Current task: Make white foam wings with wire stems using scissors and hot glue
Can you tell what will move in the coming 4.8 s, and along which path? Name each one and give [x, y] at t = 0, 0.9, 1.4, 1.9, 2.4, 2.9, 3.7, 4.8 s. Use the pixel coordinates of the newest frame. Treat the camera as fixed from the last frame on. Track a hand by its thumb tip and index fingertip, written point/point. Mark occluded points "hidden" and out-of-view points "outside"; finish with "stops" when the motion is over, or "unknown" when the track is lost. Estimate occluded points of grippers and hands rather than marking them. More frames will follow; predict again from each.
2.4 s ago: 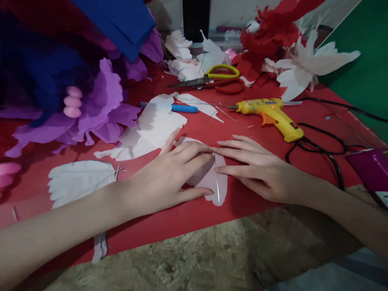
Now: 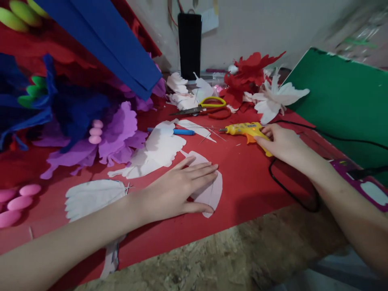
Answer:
yellow hot glue gun: [252, 132] [256, 122] [257, 132] [249, 146] stops
left hand: [213, 217]/[219, 176] [213, 207]/[215, 175] [206, 190]/[214, 178] [205, 193]/[214, 174] [206, 188]/[214, 183] [204, 186]/[214, 190] [202, 187]/[217, 194] [216, 207]/[217, 163]
right hand: [254, 139]/[258, 136] [263, 134]/[261, 133] [262, 144]/[265, 139] [258, 154]/[257, 144] [257, 155]/[257, 145] [256, 155]/[255, 145] [257, 154]/[255, 145] [254, 154]/[253, 145]

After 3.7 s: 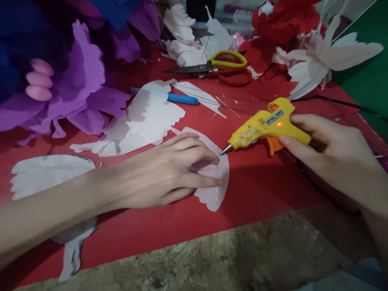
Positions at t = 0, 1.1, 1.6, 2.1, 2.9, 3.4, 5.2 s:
yellow hot glue gun: [272, 125] [271, 126] [271, 126] [290, 133] [282, 151] [286, 143] hidden
left hand: [200, 178]/[220, 186] [216, 202]/[224, 145] [215, 204]/[225, 147] [214, 202]/[220, 151] [217, 204]/[220, 154] stops
right hand: [284, 138]/[278, 126] [280, 137]/[275, 126] [278, 136]/[279, 126] [274, 166]/[313, 154] [278, 169]/[302, 171] [277, 164]/[313, 169] unknown

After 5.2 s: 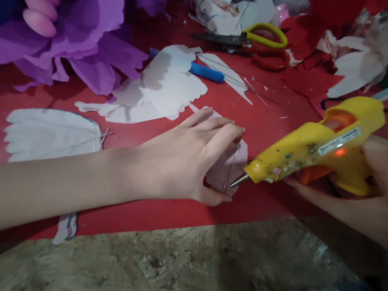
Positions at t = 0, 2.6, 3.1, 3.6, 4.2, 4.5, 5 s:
thin metal wire: [231, 168] [229, 171] [230, 169] [231, 169] [231, 169] [232, 168] [247, 176]
left hand: [225, 193]/[241, 142] [223, 195]/[238, 150] [223, 197]/[239, 143] [226, 194]/[241, 147] [225, 200]/[240, 140] [223, 198]/[242, 141] [212, 117]/[198, 131]

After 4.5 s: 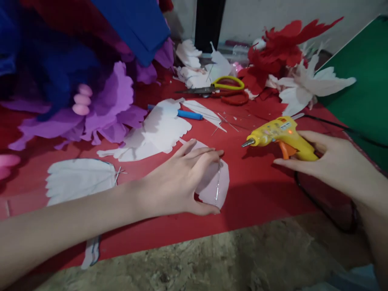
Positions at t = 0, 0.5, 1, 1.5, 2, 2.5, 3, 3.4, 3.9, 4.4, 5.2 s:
yellow hot glue gun: [284, 134] [291, 122] [285, 124] [291, 125] stops
white foam wing: [160, 128] [160, 128] [161, 119] [168, 121] [216, 121] [230, 118] [229, 120] [208, 139] [223, 177] [211, 145] [213, 165]
left hand: [215, 210]/[222, 161] [192, 154]/[186, 161] [145, 150]/[157, 152] [162, 133]/[153, 148] unknown
right hand: [270, 161]/[284, 142] [288, 139]/[286, 134] [288, 135]/[288, 132] [277, 139]/[294, 128] [256, 141]/[235, 111] [238, 107]/[217, 107] [237, 143]/[230, 128] [259, 136]/[248, 135] [216, 163]/[212, 160] [215, 140]/[213, 143] [215, 147]/[214, 150]

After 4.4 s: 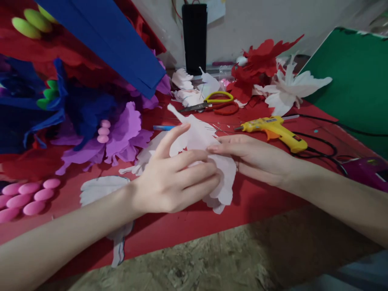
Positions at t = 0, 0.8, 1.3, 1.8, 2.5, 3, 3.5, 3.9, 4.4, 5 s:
white foam wing: [205, 155] [213, 170] [213, 175] [214, 175] [215, 175] [215, 176] [215, 175] [214, 174] stops
left hand: [211, 176]/[215, 184] [199, 181]/[214, 191] unknown
right hand: [206, 151]/[205, 153] [212, 155]/[212, 158] [215, 160]/[215, 163] [215, 159]/[214, 162] [215, 161]/[214, 160] [215, 161]/[212, 159] [216, 161]/[213, 161] [215, 161]/[213, 161] [232, 174]/[225, 181] [232, 176]/[218, 163]

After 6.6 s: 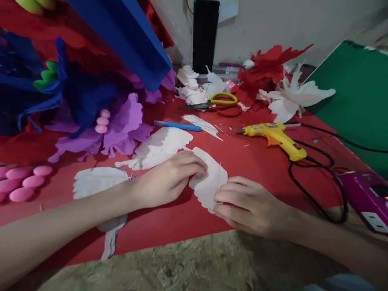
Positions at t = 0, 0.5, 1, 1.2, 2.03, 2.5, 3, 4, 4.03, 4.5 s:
white foam wing: [208, 181] [209, 177] [215, 193] [214, 178] [216, 163] [223, 166] [212, 184] [216, 193] stops
white foam wing: [208, 179] [209, 175] [216, 190] [215, 179] [219, 165] [224, 168] [213, 185] [216, 195] stops
left hand: [188, 173]/[206, 182] [205, 207]/[208, 202] [209, 185]/[215, 191] [193, 152]/[204, 175] [193, 148]/[186, 160] [196, 155]/[192, 167] [194, 166]/[195, 151] [198, 185]/[210, 182] [198, 185]/[211, 182] [209, 214]/[216, 173]
right hand: [220, 210]/[218, 214] [218, 212]/[218, 207] [223, 194]/[218, 196] [211, 181]/[220, 192] [227, 156]/[233, 162] [229, 157]/[236, 164] [215, 171]/[223, 178] [227, 175]/[221, 176] [229, 168]/[223, 170] [213, 127]/[211, 130]

